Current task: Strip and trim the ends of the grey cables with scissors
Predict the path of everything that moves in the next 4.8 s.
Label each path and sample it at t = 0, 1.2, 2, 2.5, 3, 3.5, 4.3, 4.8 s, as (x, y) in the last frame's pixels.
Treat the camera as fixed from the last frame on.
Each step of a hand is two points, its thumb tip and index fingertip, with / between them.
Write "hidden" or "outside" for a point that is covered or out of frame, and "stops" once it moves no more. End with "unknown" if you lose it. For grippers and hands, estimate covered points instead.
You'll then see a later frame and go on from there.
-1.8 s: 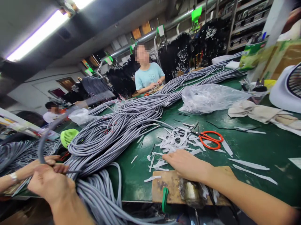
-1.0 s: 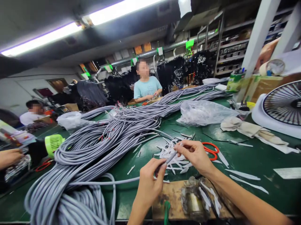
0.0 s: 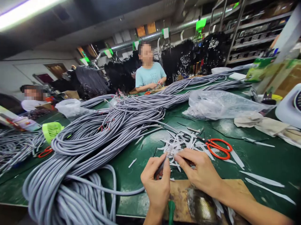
grey cable: (160, 167) (161, 169) (160, 169) (162, 168) (161, 170) (162, 171) (166, 175) (160, 167)
left hand: (168, 161)/(169, 155) (169, 161)/(170, 156) (165, 158)/(169, 154) (166, 161)/(170, 156) (166, 160)/(172, 160) (168, 162)/(173, 161) (171, 166)/(175, 179) (165, 160)/(169, 160)
right hand: (177, 157)/(176, 164) (177, 157)/(179, 165) (178, 158)/(178, 162) (178, 154)/(178, 158) (175, 164)/(178, 170) (175, 162)/(172, 160) (180, 154)/(176, 158) (175, 160)/(172, 162)

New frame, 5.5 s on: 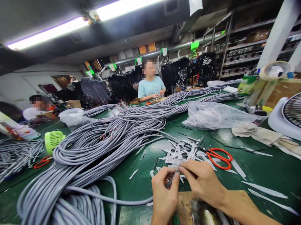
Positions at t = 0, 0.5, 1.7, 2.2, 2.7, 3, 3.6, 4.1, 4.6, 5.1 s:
grey cable: (172, 178) (174, 176) (174, 184) (172, 184) (173, 179) (171, 179) (180, 182) (179, 181) (175, 177) (172, 175)
thin black sleeve: hidden (193, 162) (186, 171) (189, 169) (189, 168) (189, 167) (189, 165) (188, 165) (190, 166) hidden
left hand: (179, 173)/(181, 177) (183, 171)/(184, 176) (177, 170)/(180, 184) (173, 173)/(176, 180) (171, 167)/(172, 170) (171, 178)/(163, 166) (182, 186)/(185, 187) (180, 184)/(188, 182) (177, 178)/(182, 174) (173, 177)/(176, 170)
right hand: (182, 169)/(179, 177) (182, 160)/(181, 162) (177, 170)/(179, 180) (176, 166)/(175, 172) (174, 179)/(173, 190) (173, 178)/(169, 178) (177, 170)/(180, 174) (177, 165)/(188, 179) (179, 165)/(190, 176) (184, 170)/(185, 174)

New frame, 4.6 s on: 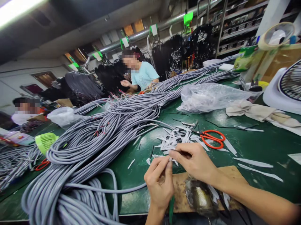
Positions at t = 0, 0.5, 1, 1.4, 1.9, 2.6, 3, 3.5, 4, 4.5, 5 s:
grey cable: (166, 164) (164, 162) (165, 161) (178, 165) (172, 162) (175, 167) (167, 166) (164, 163) (168, 165) (173, 172) (166, 165)
thin black sleeve: (181, 152) hidden hidden hidden (183, 152) (186, 152) (185, 158) (179, 165) (179, 162) (181, 155) (179, 161)
left hand: (169, 163)/(174, 160) (165, 163)/(168, 157) (171, 161)/(174, 159) (178, 168)/(183, 166) (174, 166)/(178, 162) (175, 169)/(181, 165) (168, 167)/(174, 164) (163, 163)/(171, 170) (167, 164)/(173, 175) (173, 173)/(179, 171) (170, 164)/(175, 160)
right hand: (169, 152)/(181, 161) (174, 156)/(176, 160) (175, 150)/(172, 148) (181, 156)/(183, 161) (174, 154)/(179, 161) (181, 155)/(182, 160) (175, 158)/(168, 158) (172, 161)/(172, 168) (177, 159)/(169, 157) (173, 163)/(183, 168) (175, 160)/(177, 166)

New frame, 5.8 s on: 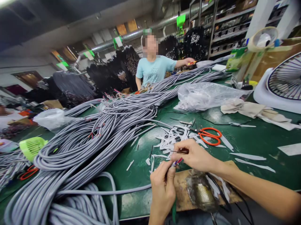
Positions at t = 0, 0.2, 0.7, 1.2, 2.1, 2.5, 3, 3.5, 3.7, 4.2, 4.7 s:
grey cable: (171, 166) (174, 166) (167, 162) (166, 161) (161, 170) (161, 172) (166, 180) (168, 163) (169, 161) (163, 165) (169, 175)
orange-handled scissors: (206, 134) (206, 134) (206, 134) (200, 142) (188, 161) (187, 161) (201, 130) (186, 158) (184, 157) (185, 164) (187, 164)
left hand: (172, 167)/(178, 166) (174, 169)/(179, 164) (168, 163)/(158, 157) (167, 162)/(164, 153) (162, 174)/(170, 183) (166, 173)/(175, 181) (167, 180)/(175, 183) (170, 162)/(166, 154) (171, 161)/(169, 155) (165, 166)/(166, 163) (168, 175)/(172, 173)
right hand: (170, 156)/(179, 162) (172, 154)/(183, 161) (190, 151)/(193, 153) unknown

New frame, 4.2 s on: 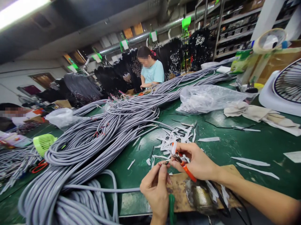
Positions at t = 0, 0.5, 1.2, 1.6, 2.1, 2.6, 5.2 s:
grey cable: (162, 165) (167, 176) (163, 170) (163, 172) (166, 173) (153, 169) hidden
orange-handled scissors: (184, 166) (186, 165) (180, 148) (180, 152) (181, 154) (177, 161) (222, 129)
left hand: (164, 166)/(165, 164) (167, 175)/(170, 174) (168, 165)/(169, 163) (167, 167)/(169, 165) (169, 172)/(172, 177) (157, 170)/(157, 179) (73, 154)/(71, 165)
right hand: (173, 165)/(175, 162) (176, 164)/(183, 162) (183, 149)/(183, 150) (185, 152)/(184, 152) (171, 166)/(178, 156) (170, 167)/(179, 162) (201, 156)/(195, 161)

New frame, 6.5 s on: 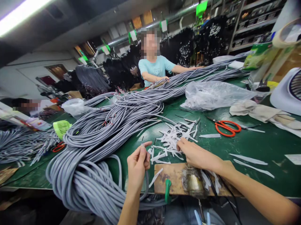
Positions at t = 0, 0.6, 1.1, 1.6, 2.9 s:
grey cable: (144, 156) (148, 158) (168, 157) (166, 157) (166, 160)
left hand: (146, 146)/(152, 143) (149, 155)/(155, 150) (174, 151)/(176, 150) (172, 154)/(174, 152) (173, 156)/(176, 151)
right hand: (190, 154)/(181, 153) (162, 143)/(159, 140) (168, 147)/(171, 151) (171, 141)/(172, 144) (171, 146)/(172, 150)

